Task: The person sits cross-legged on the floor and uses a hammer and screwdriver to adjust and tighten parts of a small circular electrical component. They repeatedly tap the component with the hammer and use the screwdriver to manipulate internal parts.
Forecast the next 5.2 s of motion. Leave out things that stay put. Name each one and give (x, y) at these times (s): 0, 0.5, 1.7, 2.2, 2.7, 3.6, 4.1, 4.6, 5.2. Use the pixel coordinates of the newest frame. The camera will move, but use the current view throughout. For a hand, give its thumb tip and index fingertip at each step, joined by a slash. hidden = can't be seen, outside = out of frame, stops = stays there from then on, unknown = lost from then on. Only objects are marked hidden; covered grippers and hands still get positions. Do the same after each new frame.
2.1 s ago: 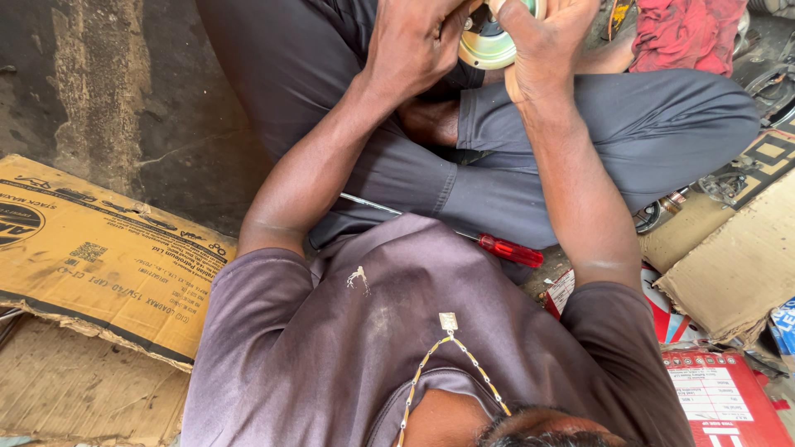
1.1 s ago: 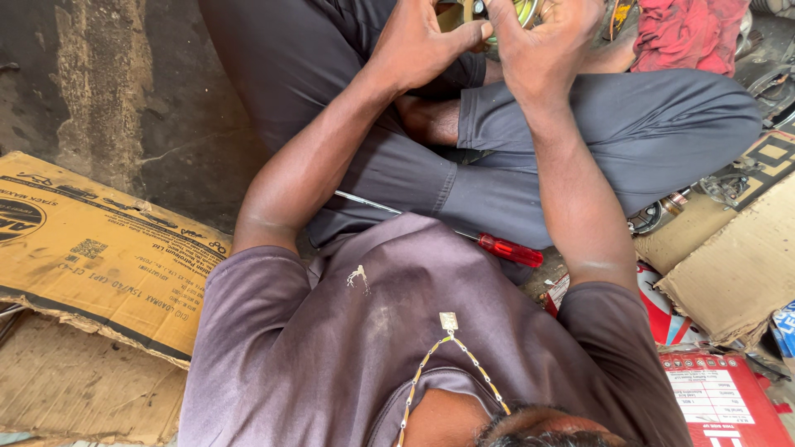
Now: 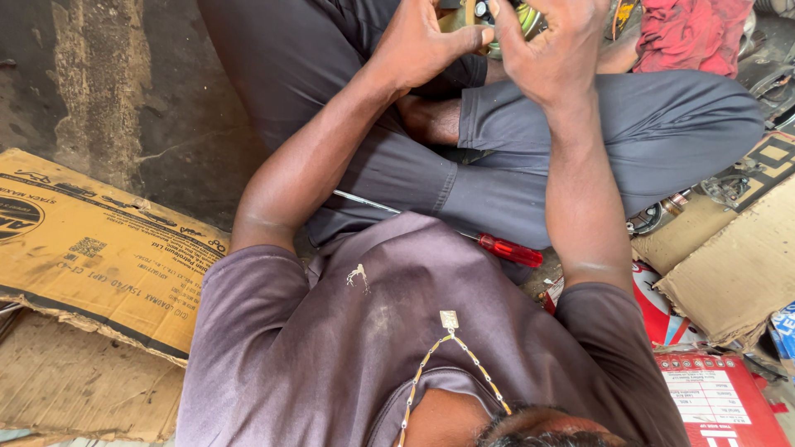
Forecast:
round brass-coloured horn with bracket: (503, 19) (499, 35) (465, 14) (472, 24) (472, 28) stops
left hand: (487, 31)/(482, 5) (485, 50)/(489, 9) outside outside (474, 6)/outside (478, 9)/(475, 5) (481, 9)/(474, 2) (484, 15)/(475, 9) (484, 18)/(475, 7)
right hand: (503, 7)/(513, 11) (515, 23)/(492, 6) outside outside outside unknown

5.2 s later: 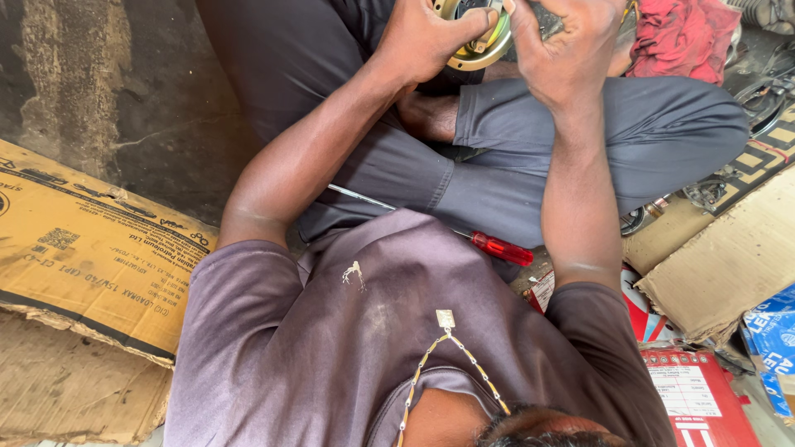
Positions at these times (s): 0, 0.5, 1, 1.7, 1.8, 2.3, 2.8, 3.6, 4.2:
left hand: (490, 16)/(480, 4) (491, 19)/(483, 7) (491, 21)/(483, 9) (491, 24)/(482, 11) (491, 24)/(483, 11) (492, 26)/(482, 9) (492, 26)/(484, 13) (494, 28)/(488, 14) (494, 31)/(493, 15)
right hand: (520, 8)/(527, 4) (527, 14)/(522, 6) (521, 14)/(514, 4) (521, 16)/(515, 8) (523, 16)/(516, 9) (522, 18)/(515, 2) (527, 20)/(514, 3) (539, 25)/(514, 8) (524, 27)/(516, 8)

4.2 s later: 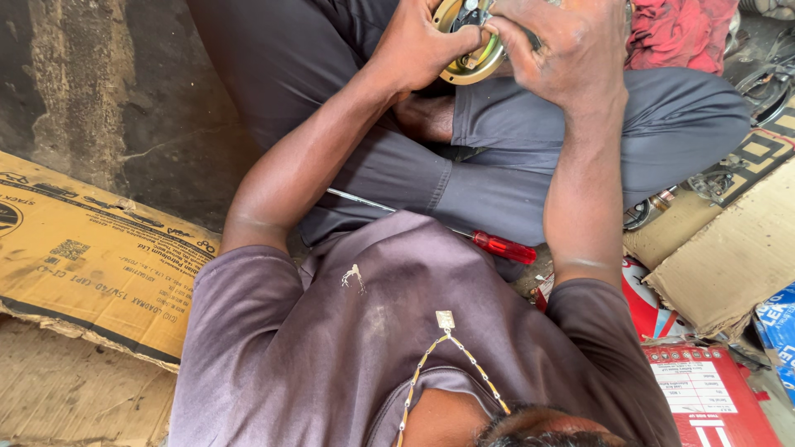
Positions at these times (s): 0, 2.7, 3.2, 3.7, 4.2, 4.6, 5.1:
round brass-coloured horn with bracket: (471, 41) hidden (468, 4) (524, 14) (490, 44) (477, 41) (475, 42)

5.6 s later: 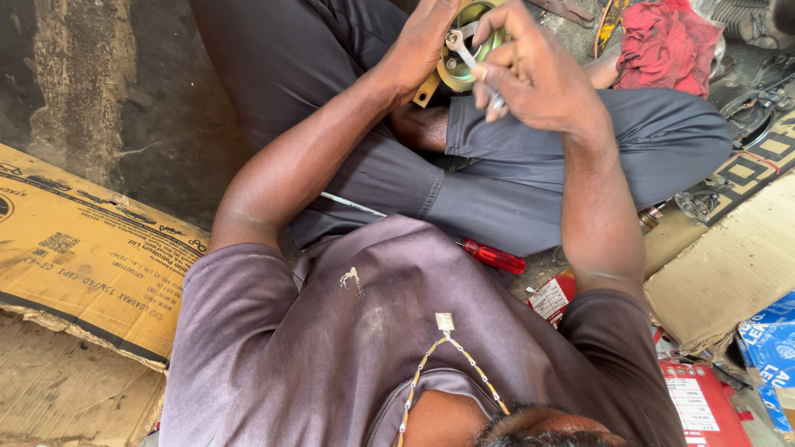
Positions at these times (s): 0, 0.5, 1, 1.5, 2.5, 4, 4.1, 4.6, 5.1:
round brass-coloured horn with bracket: (472, 48) (467, 34) (469, 46) (472, 24) (474, 56) (474, 42) (473, 39) (463, 43) (484, 43)
small silver spanner: (476, 70) (489, 54) (486, 53) (453, 74) (502, 45) (455, 84) (451, 82) (481, 60) (508, 33)
left hand: outside/(476, 4) outside/(465, 1) outside/(471, 11) outside/(458, 3) (459, 8)/(474, 18) (449, 9)/(462, 32) (444, 7)/(456, 30) (441, 5)/(449, 25) (485, 34)/(490, 30)
right hand: (478, 71)/(481, 41) (490, 60)/(484, 27) (497, 55)/(485, 41) (454, 80)/(455, 74) (513, 45)/(508, 41) (457, 87)/(452, 98) (453, 82)/(445, 97) (480, 60)/(473, 79) (516, 41)/(509, 53)

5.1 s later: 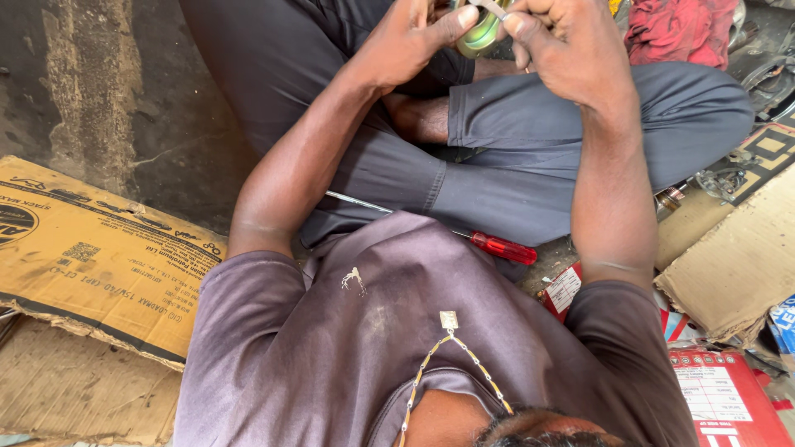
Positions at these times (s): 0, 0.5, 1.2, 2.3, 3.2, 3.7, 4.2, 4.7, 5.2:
round brass-coloured horn with bracket: (475, 25) (479, 13) outside (488, 2) outside outside (489, 17) (462, 9) (465, 6)
small silver spanner: (499, 12) (511, 22) (509, 28) hidden hidden hidden hidden outside outside
left hand: (473, 16)/(481, 10) outside outside (459, 22)/(465, 14) (455, 14)/(462, 10) (487, 33)/outside (503, 77)/outside (448, 28)/outside (450, 55)/outside
right hand: (509, 19)/(502, 33) (509, 17)/(504, 29) (506, 11)/(501, 22) outside/(577, 6) outside outside/(577, 6) outside/(546, 41) (520, 16)/(521, 13) (509, 9)/(508, 35)

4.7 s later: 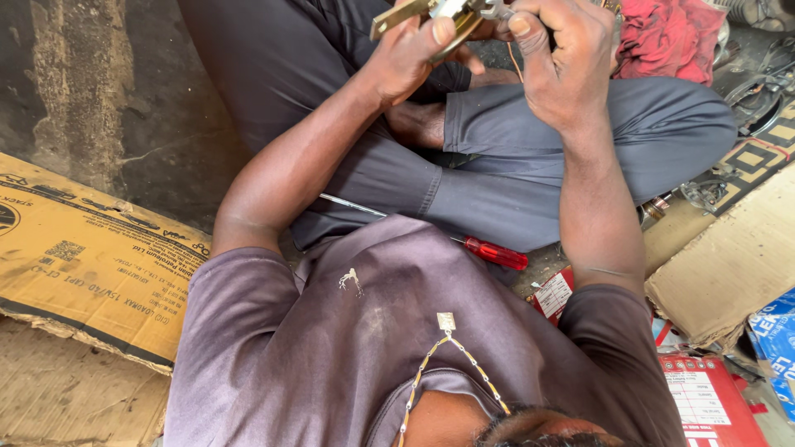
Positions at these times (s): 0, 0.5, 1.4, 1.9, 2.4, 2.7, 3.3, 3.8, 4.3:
round brass-coloured horn with bracket: (457, 19) (461, 16) (493, 54) (484, 47) (481, 39) (474, 8) (446, 5) (462, 4) (466, 2)
small silver spanner: (503, 11) (497, 10) hidden hidden hidden (491, 86) (513, 10) (480, 25) (487, 15)
left hand: (444, 36)/(488, 3) (446, 62)/(488, 7) (505, 116)/outside (495, 107)/outside (490, 96)/outside (488, 39)/outside outside outside outside
right hand: (515, 27)/(515, 25) (504, 21)/(501, 46) (482, 41)/(480, 29) (499, 35)/(482, 2) (491, 74)/(465, 58) (498, 68)/(485, 62) (517, 4)/(508, 23) (478, 27)/(476, 34) (483, 16)/(490, 24)

